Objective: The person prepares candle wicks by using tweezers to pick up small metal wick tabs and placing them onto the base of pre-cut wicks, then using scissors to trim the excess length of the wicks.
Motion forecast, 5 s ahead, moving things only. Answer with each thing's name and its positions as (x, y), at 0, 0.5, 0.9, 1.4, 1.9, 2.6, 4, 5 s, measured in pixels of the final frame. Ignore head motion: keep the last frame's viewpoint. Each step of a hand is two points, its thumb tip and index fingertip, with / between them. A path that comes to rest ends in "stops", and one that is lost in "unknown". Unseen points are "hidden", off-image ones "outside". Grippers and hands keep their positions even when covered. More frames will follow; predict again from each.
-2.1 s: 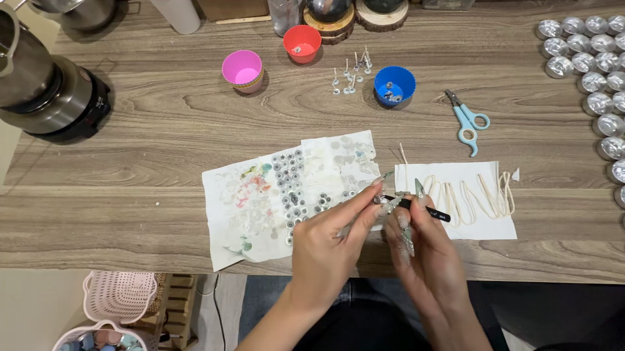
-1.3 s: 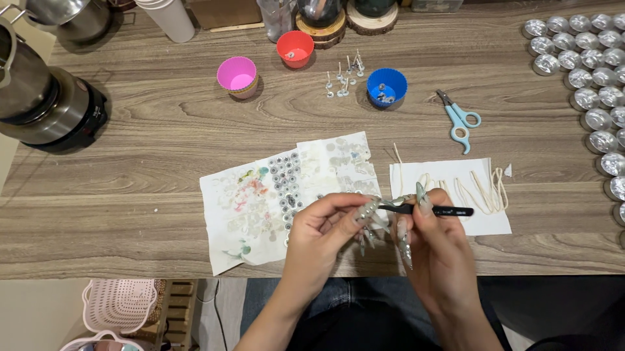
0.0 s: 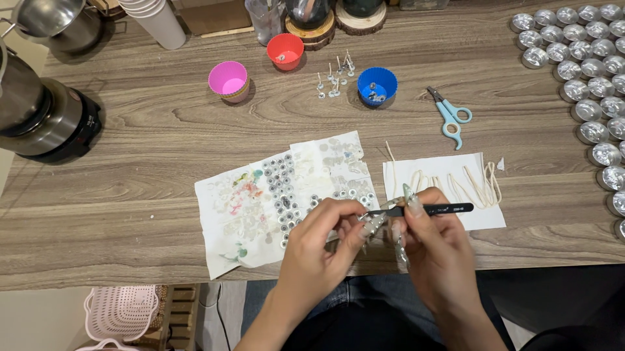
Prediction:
black tweezers: (422, 210) (431, 134) (403, 132) (399, 130) stops
long cream wick string: (457, 187) (457, 187) (457, 187) (468, 190) (412, 203) (443, 201) (450, 201) (459, 195)
small metal wick tab: (364, 215) (336, 198) (337, 200) (336, 200) (332, 194) (344, 197) (348, 196) (355, 201)
left hand: (365, 228)/(362, 212) (326, 202)/(347, 191) (324, 203)/(346, 187) (326, 202)/(339, 187) (319, 196)/(344, 185) (330, 199)/(355, 188) (338, 199)/(358, 196) (352, 204)/(349, 196)
right hand: (414, 204)/(407, 215) (424, 141)/(422, 122) (400, 159)/(402, 117) (384, 177)/(407, 159) (425, 180)/(428, 170) (363, 213)/(378, 170) (369, 206)/(382, 158) (383, 190)/(397, 135)

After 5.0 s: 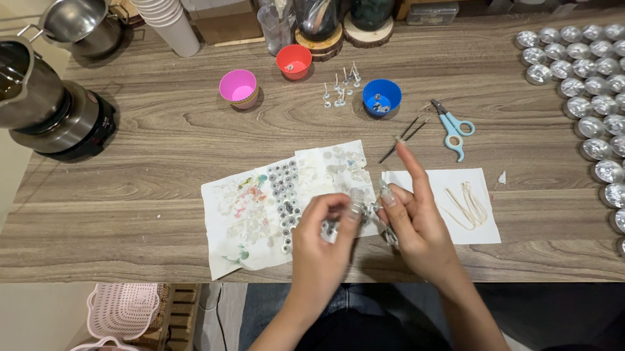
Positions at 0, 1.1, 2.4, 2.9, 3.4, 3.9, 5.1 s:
light blue scissors: (451, 127) (455, 124) (383, 257) (383, 253) (386, 250) (382, 243) (444, 223)
long cream wick string: (459, 207) (447, 219) (432, 219) (433, 224) (436, 222) (444, 212) (459, 201)
small metal wick tab: (357, 209) (360, 203) (340, 194) (345, 204) (352, 206) (348, 195) (316, 99)
left hand: (354, 211)/(351, 203) (359, 201)/(359, 209) (335, 193)/(347, 202) (342, 199)/(351, 211) (348, 204)/(355, 211) (343, 190)/(354, 201) (316, 107)/(305, 98)
right hand: (385, 199)/(401, 146) (456, 144)/(473, 113) (409, 283)/(379, 241) (404, 256)/(356, 248) (400, 250)/(356, 249) (384, 249)/(353, 241) (433, 233)/(420, 215)

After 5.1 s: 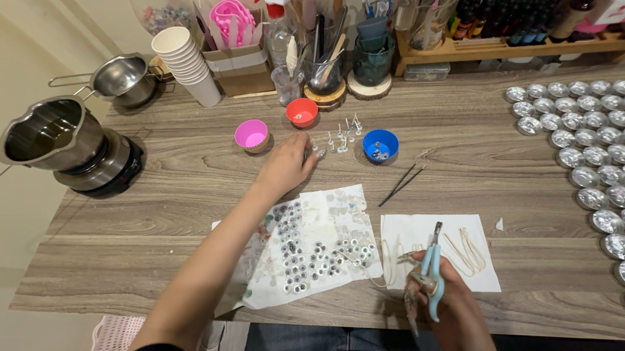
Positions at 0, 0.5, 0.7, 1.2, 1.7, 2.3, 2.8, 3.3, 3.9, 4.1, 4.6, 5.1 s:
black tweezers: (400, 185) (400, 185) (400, 185) (400, 185) (400, 185) (400, 185) (400, 185) (400, 185) (400, 185) (400, 185) (414, 184) (394, 265)
light blue scissors: (432, 268) (446, 255) (470, 225) (443, 217) (374, 217) (373, 217) (372, 217) (470, 181) (446, 183) (457, 193) stops
small metal wick tab: hidden hidden hidden hidden hidden hidden (350, 240) (312, 213) (320, 225) (324, 223) (320, 221) (326, 221)
left hand: (315, 155)/(305, 147) (317, 205)/(313, 187) (336, 248)/(334, 224) (348, 252)/(341, 226) (350, 253)/(343, 228) (350, 255)/(348, 232) (354, 248)/(350, 232) (307, 213)/(308, 210) (311, 228)/(324, 220) (311, 228)/(328, 218) (303, 224)/(323, 214) (310, 224)/(331, 215)
right hand: (425, 277)/(413, 258) (442, 265)/(444, 227) (466, 239)/(476, 213) (440, 229)/(446, 200) (376, 233)/(377, 202) (373, 236)/(374, 206) (373, 236)/(374, 207) (468, 200)/(490, 171) (454, 195)/(441, 166) (395, 186)/(426, 159) (401, 201)/(454, 148) (362, 273)/(368, 246)

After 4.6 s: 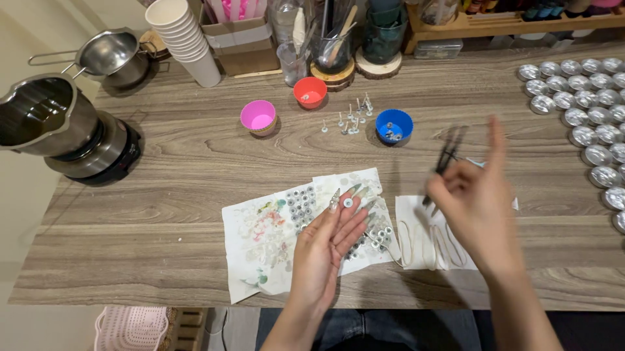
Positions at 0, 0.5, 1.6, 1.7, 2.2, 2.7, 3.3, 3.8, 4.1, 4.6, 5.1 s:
black tweezers: (443, 164) (419, 248) (390, 237) (389, 237) (391, 241) (389, 246) (387, 249) (392, 252) (396, 256) (400, 260) (447, 177)
small metal wick tab: (348, 203) (355, 203) (378, 214) (378, 216) (376, 217) (377, 228) (373, 229) (377, 233) (380, 235) (381, 245) (349, 224)
left hand: (332, 207)/(349, 196) (341, 207)/(358, 197) (372, 223)/(378, 209) (370, 227)/(374, 207) (364, 220)/(376, 215) (370, 226)/(381, 229) (368, 218)/(394, 222) (357, 220)/(381, 196) (374, 236)/(382, 229) (377, 249)/(387, 236) (345, 228)/(349, 213)
right hand: (433, 182)/(493, 125) (391, 256)/(394, 229) (382, 246)/(384, 254) (384, 247)/(381, 258) (383, 254)/(380, 259) (387, 257)/(392, 246) (382, 264)/(371, 261) (384, 261)/(372, 279) (385, 266)/(380, 285) (393, 271)/(389, 293) (438, 197)/(452, 192)

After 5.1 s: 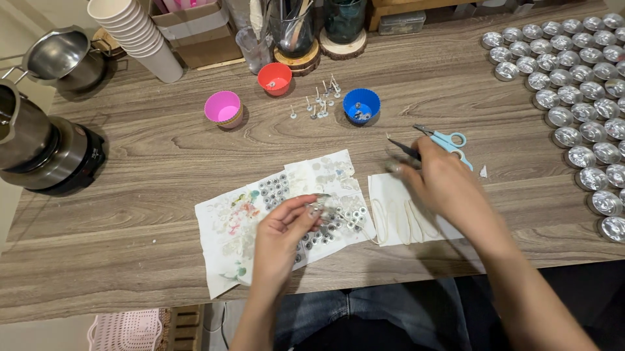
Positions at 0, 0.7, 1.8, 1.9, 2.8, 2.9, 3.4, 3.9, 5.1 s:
black tweezers: (410, 152) (381, 165) stops
long cream wick string: (415, 218) (437, 210) (429, 212) stops
small metal wick tab: (317, 209) (316, 199) (332, 203) (331, 202) (335, 208) (332, 205) (345, 210) (332, 205) (344, 208)
left hand: (313, 213)/(317, 198) (290, 203)/(318, 192) (311, 210)/(332, 195) (310, 210)/(332, 193) (321, 208)/(341, 199) (324, 208)/(340, 196) (342, 218)/(345, 201) (324, 209)/(337, 197) (328, 214)/(347, 199)
right hand: (404, 174)/(418, 167) (363, 228)/(373, 219) (355, 230)/(360, 229) (349, 232)/(354, 231) (351, 231)/(351, 238) (355, 228)/(351, 235) (356, 223)/(352, 230) (365, 222)/(356, 219) (363, 211)/(356, 223)

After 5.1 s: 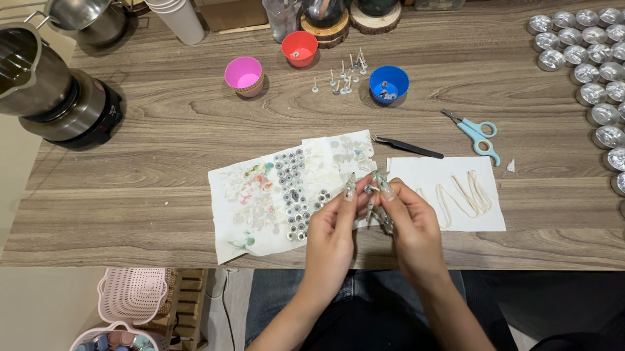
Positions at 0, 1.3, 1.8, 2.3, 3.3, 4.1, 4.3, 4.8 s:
light blue scissors: (476, 135) (476, 135) (476, 135) (476, 134) (376, 223) (369, 217) (367, 214) (372, 209)
left hand: (351, 193)/(371, 179) (362, 199)/(362, 177) (371, 207)/(368, 180) (356, 196)/(354, 165) (331, 206)/(346, 161) (332, 221)/(350, 167) stops
right hand: (387, 194)/(377, 206) (382, 194)/(373, 197) (391, 188)/(377, 195) (493, 146)/(508, 117) (391, 225)/(352, 230) (388, 210)/(347, 220) (382, 210)/(348, 221) (374, 212)/(350, 216)

